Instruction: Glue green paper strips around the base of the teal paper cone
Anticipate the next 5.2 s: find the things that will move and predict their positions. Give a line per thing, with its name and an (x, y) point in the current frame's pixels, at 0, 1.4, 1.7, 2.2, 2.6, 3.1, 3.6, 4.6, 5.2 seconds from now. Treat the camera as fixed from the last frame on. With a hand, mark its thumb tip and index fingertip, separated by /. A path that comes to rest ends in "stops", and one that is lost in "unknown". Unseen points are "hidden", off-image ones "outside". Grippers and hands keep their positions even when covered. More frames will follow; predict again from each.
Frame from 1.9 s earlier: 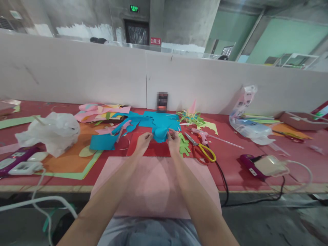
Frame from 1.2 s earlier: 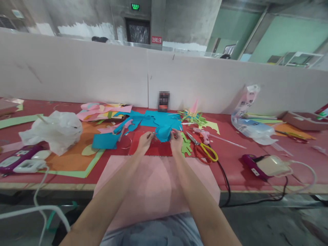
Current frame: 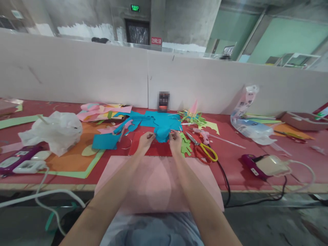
teal paper cone: (162, 134) (160, 138) (161, 141) (160, 141) (161, 139) stops
left hand: (156, 134)/(155, 137) (153, 134)/(152, 137) (153, 136)/(153, 137) (155, 133)/(155, 129) (163, 145)/(160, 130) (165, 145)/(163, 132) (163, 143)/(161, 129) (164, 143)/(159, 129) (163, 142)/(157, 128)
right hand: (170, 132)/(170, 130) (168, 133)/(168, 131) (176, 133)/(175, 132) (189, 133)/(187, 131) (194, 136)/(193, 134) (185, 136)/(185, 137) (186, 136)/(185, 136) (190, 133)/(190, 134) (190, 133)/(191, 134)

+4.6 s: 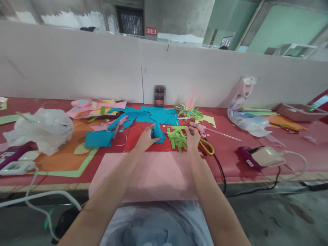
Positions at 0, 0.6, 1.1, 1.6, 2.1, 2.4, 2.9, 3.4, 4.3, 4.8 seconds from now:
green paper strip: (179, 128) (180, 128) (180, 125) (158, 132) (156, 134) (156, 136) (153, 135) (154, 138) (152, 138) (146, 134)
pink hot glue gun: (200, 128) (200, 128) (200, 128) (200, 128) (200, 128) (200, 128) (198, 127) (201, 128) (186, 123) (186, 124)
left hand: (160, 138)/(155, 124) (159, 137)/(153, 123) (155, 129)/(153, 124) (157, 133)/(157, 133) (156, 134)/(154, 133) (156, 134)/(154, 134) (151, 133)/(151, 133) (152, 136)/(153, 137) (149, 135)/(151, 135) (145, 135)/(145, 130)
right hand: (187, 127)/(187, 128) (187, 127)/(187, 128) (186, 127)/(186, 128) (163, 141)/(158, 140) (161, 141)/(158, 141) (201, 128)/(202, 129) (202, 132)/(207, 134) (203, 133)/(207, 133) (182, 129)/(191, 127) (183, 131)/(190, 129)

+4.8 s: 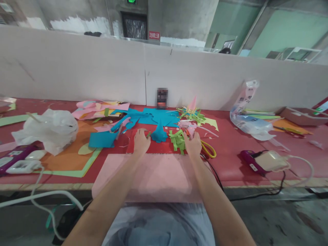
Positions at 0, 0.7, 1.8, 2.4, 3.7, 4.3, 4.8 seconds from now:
green paper strip: (149, 135) (139, 136) (137, 135) (141, 139) (153, 144) stops
pink hot glue gun: (189, 126) (186, 128) (182, 129) (177, 132) (174, 134) stops
left hand: (148, 136)/(148, 132) (158, 139)/(156, 130) (159, 138)/(154, 133) (138, 134)/(135, 132) (152, 139)/(153, 139) stops
right hand: (185, 133)/(192, 132) (183, 134)/(190, 130) (180, 135)/(186, 131) (176, 138)/(182, 133) (176, 140)/(180, 134) stops

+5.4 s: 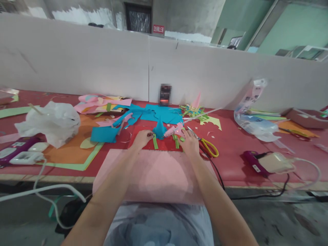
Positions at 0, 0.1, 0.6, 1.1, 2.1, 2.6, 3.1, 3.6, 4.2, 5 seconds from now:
green paper strip: (155, 142) (155, 142) (155, 142) (159, 142) (163, 138) (165, 137) (164, 138) (164, 137) (161, 139) (162, 140)
pink hot glue gun: (175, 130) (176, 130) (180, 128) (192, 129) (196, 133) stops
left hand: (153, 136)/(155, 135) (153, 136)/(155, 136) (154, 136)/(155, 135) (158, 136)/(157, 134) (160, 133)/(159, 131) (167, 139)/(164, 140) (161, 131)/(160, 133) (160, 131)/(159, 133) (160, 135)/(160, 136) (160, 137)/(160, 137)
right hand: (179, 136)/(181, 130) (179, 136)/(181, 130) (181, 135)/(186, 129) (190, 134)/(195, 133) (167, 142)/(167, 146) (169, 141)/(169, 144) (167, 142)/(168, 146) (169, 143)/(164, 141) (164, 146)/(163, 145) (164, 145)/(162, 145)

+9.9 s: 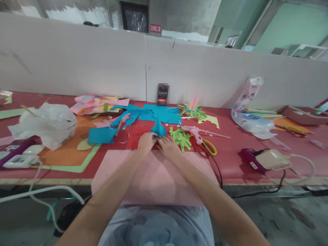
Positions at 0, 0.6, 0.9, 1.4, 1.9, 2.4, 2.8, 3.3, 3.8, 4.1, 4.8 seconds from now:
green paper strip: (159, 143) (161, 143) (161, 143) (158, 141) (147, 137) (147, 139) stops
pink hot glue gun: (193, 132) (193, 132) (193, 132) (193, 132) (193, 132) (193, 132) (194, 130) (194, 131) (199, 124) (194, 123) (173, 131)
green paper strip: hidden hidden hidden hidden hidden hidden hidden hidden (176, 141) (167, 150) (148, 133)
left hand: (157, 139)/(158, 136) (158, 138)/(158, 137) (155, 127)/(156, 126) (160, 114)/(159, 113) (160, 117)/(161, 116) (161, 119)/(161, 116) (172, 133)/(172, 133) (175, 146)/(174, 146) (175, 144)/(175, 146) (165, 144)/(162, 141) (144, 130)/(140, 130)
right hand: (158, 146)/(157, 142) (166, 139)/(164, 139) (174, 134)/(172, 136) (182, 131)/(179, 133) (182, 131)/(180, 133) (187, 129)/(184, 130) (198, 130)/(200, 131) (191, 134)/(196, 134) (197, 128)/(202, 127) (191, 128)/(197, 126) (175, 138)/(179, 132)

